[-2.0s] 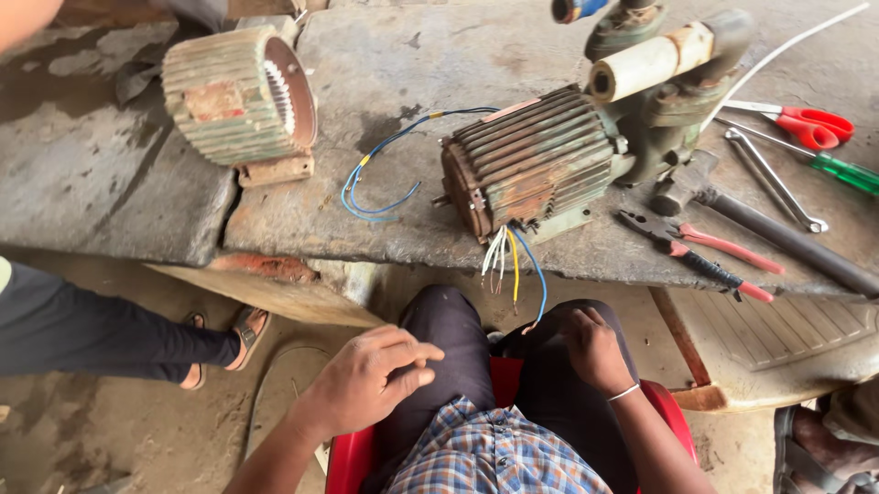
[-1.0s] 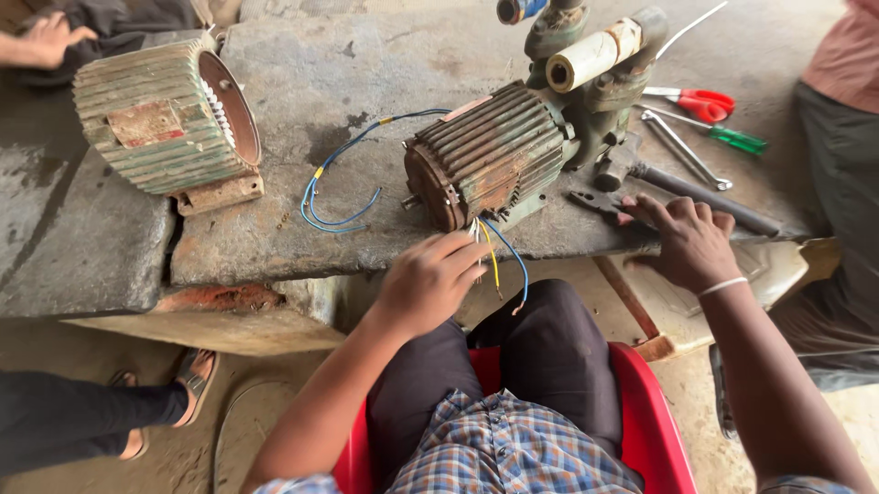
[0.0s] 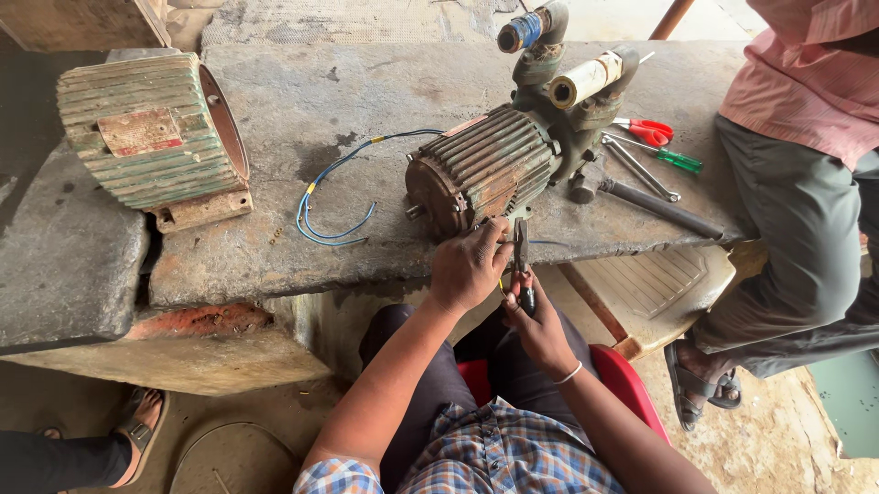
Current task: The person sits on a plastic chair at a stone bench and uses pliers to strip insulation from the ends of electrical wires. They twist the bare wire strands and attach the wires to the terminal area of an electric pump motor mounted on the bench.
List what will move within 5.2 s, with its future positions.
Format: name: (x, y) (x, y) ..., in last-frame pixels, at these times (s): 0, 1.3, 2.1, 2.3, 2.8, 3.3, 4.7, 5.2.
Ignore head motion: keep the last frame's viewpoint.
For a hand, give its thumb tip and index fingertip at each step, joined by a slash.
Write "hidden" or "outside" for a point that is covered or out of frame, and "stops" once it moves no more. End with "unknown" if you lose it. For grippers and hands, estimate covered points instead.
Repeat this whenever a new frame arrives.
red-handled pliers: (522, 270) (541, 299) (492, 319) (485, 324) (478, 281) hidden (517, 280) (506, 277)
short blue wire piece: (545, 243) (253, 235) (254, 257) stops
short yellow wire piece: (501, 285) (501, 285) (501, 285) (505, 272) (517, 267) (485, 244) (267, 242) (267, 242)
bunch of white, yellow and blue motor leads: hidden (466, 244) (476, 243) (476, 244) (477, 240) (464, 248) (486, 240) hidden
left hand: (510, 244)/(504, 229) (272, 241)/(249, 216) (473, 255)/(479, 238) (481, 256)/(477, 247) (484, 250)/(474, 256) (530, 266)/(535, 248) (480, 252)/(493, 236) (480, 250)/(487, 237)
right hand: (505, 294)/(510, 269) (536, 320)/(526, 328) (485, 343)/(475, 337) (473, 347)/(469, 345) (466, 301)/(454, 299) (470, 298)/(473, 277) (503, 307)/(500, 288) (478, 300)/(485, 276)

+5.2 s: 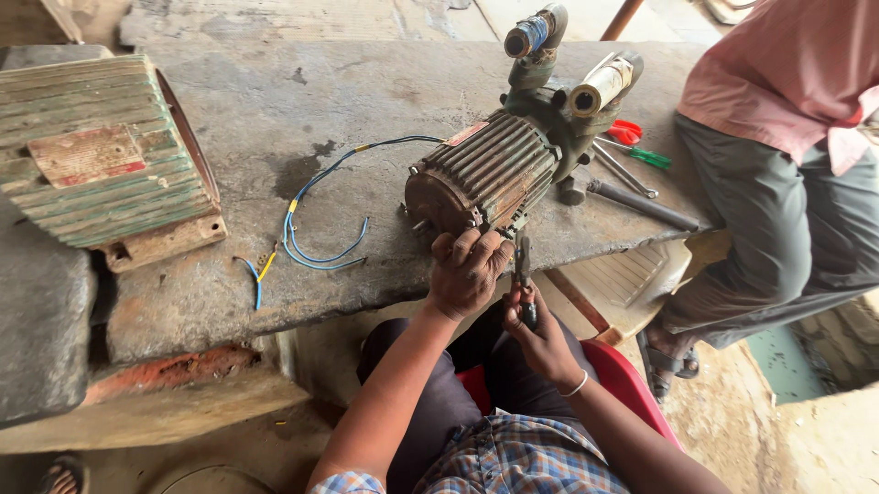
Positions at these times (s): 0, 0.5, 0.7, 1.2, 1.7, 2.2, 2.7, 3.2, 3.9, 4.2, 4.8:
red-handled pliers: (523, 279) (515, 278) (518, 275) (518, 273) (522, 247) (523, 251) (512, 291) (515, 277) (499, 284) (511, 287) (535, 307)
bunch of white, yellow and blue motor leads: hidden hidden hidden (498, 239) (480, 247) (481, 244) (499, 242) (489, 246) (485, 246) (485, 259) (497, 256)
left hand: (502, 254)/(508, 241) (496, 253)/(501, 241) (495, 251)/(501, 241) (496, 250)/(502, 240) (480, 254)/(500, 240) (493, 249)/(498, 239) (504, 272)/(507, 258) (514, 282)/(495, 255) (493, 264)/(485, 262) (495, 266)/(487, 264) (494, 258)/(507, 237)
right hand: (502, 305)/(502, 279) (497, 302)/(500, 278) (498, 301)/(512, 261) (501, 304)/(520, 266) (535, 241)/(534, 203) (529, 247)/(531, 217) (492, 322)/(497, 301) (499, 296)/(529, 260) (478, 299)/(482, 271) (478, 299)/(481, 283) (521, 325)/(516, 306)

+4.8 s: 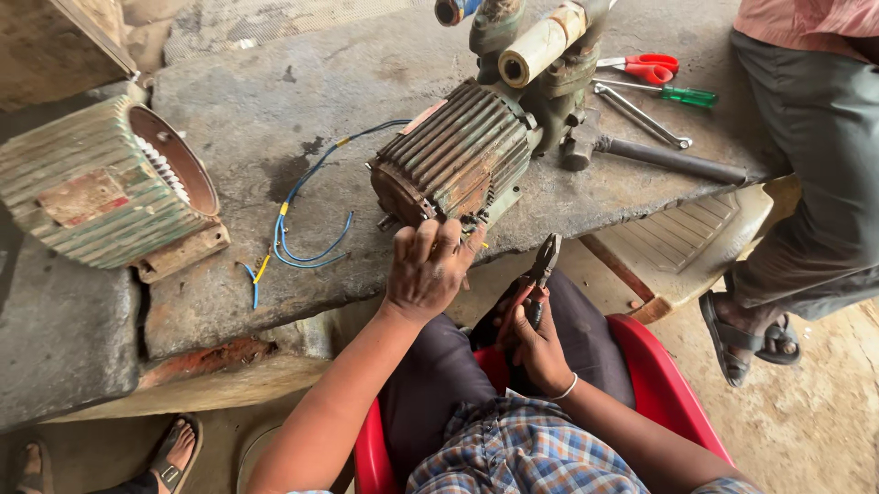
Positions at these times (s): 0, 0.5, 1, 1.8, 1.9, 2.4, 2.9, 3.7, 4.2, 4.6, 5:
red-handled pliers: (534, 285) (477, 286) (462, 278) (458, 283) (457, 285) (448, 287) (452, 290) (456, 290) (443, 291) (465, 306) (485, 293)
left hand: (464, 244)/(475, 220) (462, 241)/(461, 230) (467, 249)/(462, 239) (463, 257)/(455, 242) (463, 262)/(458, 239) (462, 259)/(463, 235) (466, 267)/(461, 244) (474, 265)/(462, 240) (461, 258)/(467, 237) (459, 254)/(464, 243) (458, 253)/(463, 247)
right hand: (517, 306)/(516, 284) (467, 304)/(468, 284) (436, 303)/(449, 276) (430, 300)/(429, 300) (426, 302)/(428, 296) (408, 288)/(426, 268) (423, 306)/(423, 299) (427, 307)/(430, 300) (408, 287)/(434, 263) (464, 305)/(451, 311) (491, 295)/(469, 306)

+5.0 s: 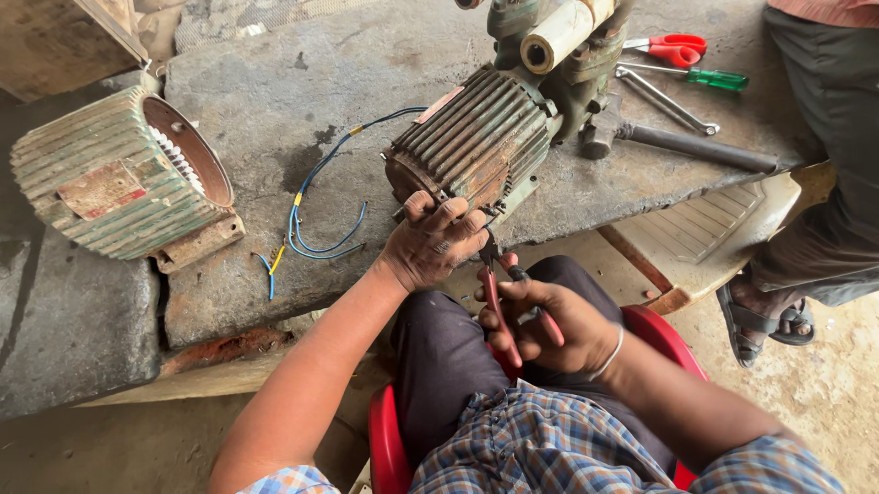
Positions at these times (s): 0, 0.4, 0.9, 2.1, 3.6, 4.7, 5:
red-handled pliers: (504, 285) (457, 306) (472, 274) (598, 218) (620, 188) stops
left hand: (475, 243)/(479, 237) (474, 261)/(465, 244) (478, 255)/(470, 235) (467, 284)/(454, 259) (483, 220)/(485, 212) (486, 224)/(493, 222) (485, 230)/(493, 227)
right hand: (508, 286)/(486, 297) (427, 308)/(440, 283) (439, 285)/(445, 271) (593, 262)/(602, 235) (506, 255)/(511, 221) (509, 228)/(509, 246) (510, 248)/(511, 242)

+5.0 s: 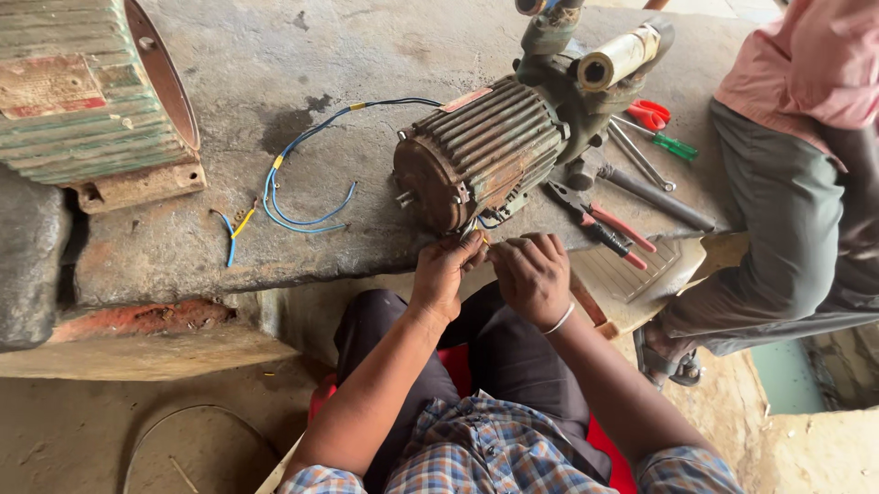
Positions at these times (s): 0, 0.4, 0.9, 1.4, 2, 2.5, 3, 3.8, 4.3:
left hand: (474, 236)/(481, 235) (478, 234)/(485, 235) (482, 234)/(489, 238) (490, 230)/(498, 229) (485, 232)/(488, 234) (482, 233)/(486, 236) (484, 233)/(487, 237) (479, 233)/(483, 240) (485, 233)/(491, 235)
right hand: (499, 258)/(502, 252) (504, 257)/(511, 247) (511, 239)/(518, 219) (515, 246)/(511, 255) (503, 250)/(503, 236) (503, 251)/(511, 231) (527, 250)/(536, 233) (524, 237)/(526, 236) (598, 255)/(604, 219)

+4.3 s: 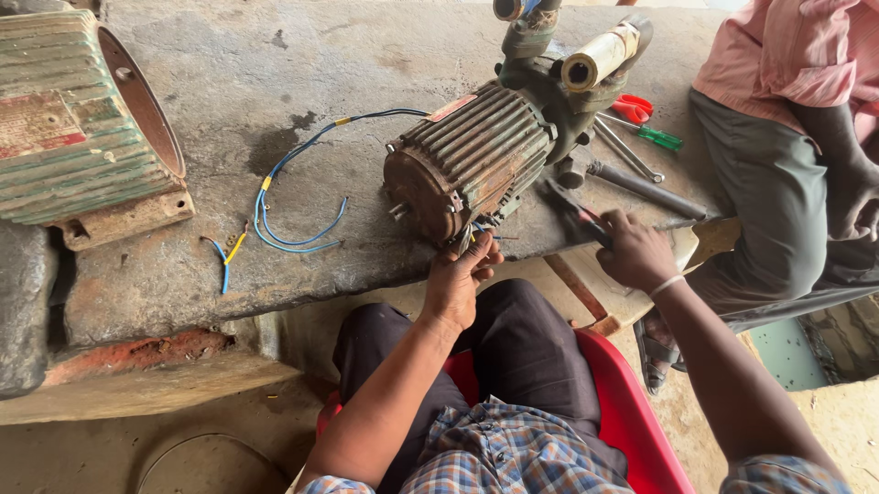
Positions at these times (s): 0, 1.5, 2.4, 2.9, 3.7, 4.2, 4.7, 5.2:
red-handled pliers: (585, 220) (554, 288) (564, 270) (566, 279) (559, 283) (567, 273) (558, 285) (578, 271)
right hand: (598, 250)/(600, 214) (572, 315)/(561, 280) (582, 287)/(579, 248) (580, 310)/(583, 261) (570, 324)/(556, 281) (590, 298)/(586, 256) (567, 311)/(562, 279) (579, 290)/(596, 254)

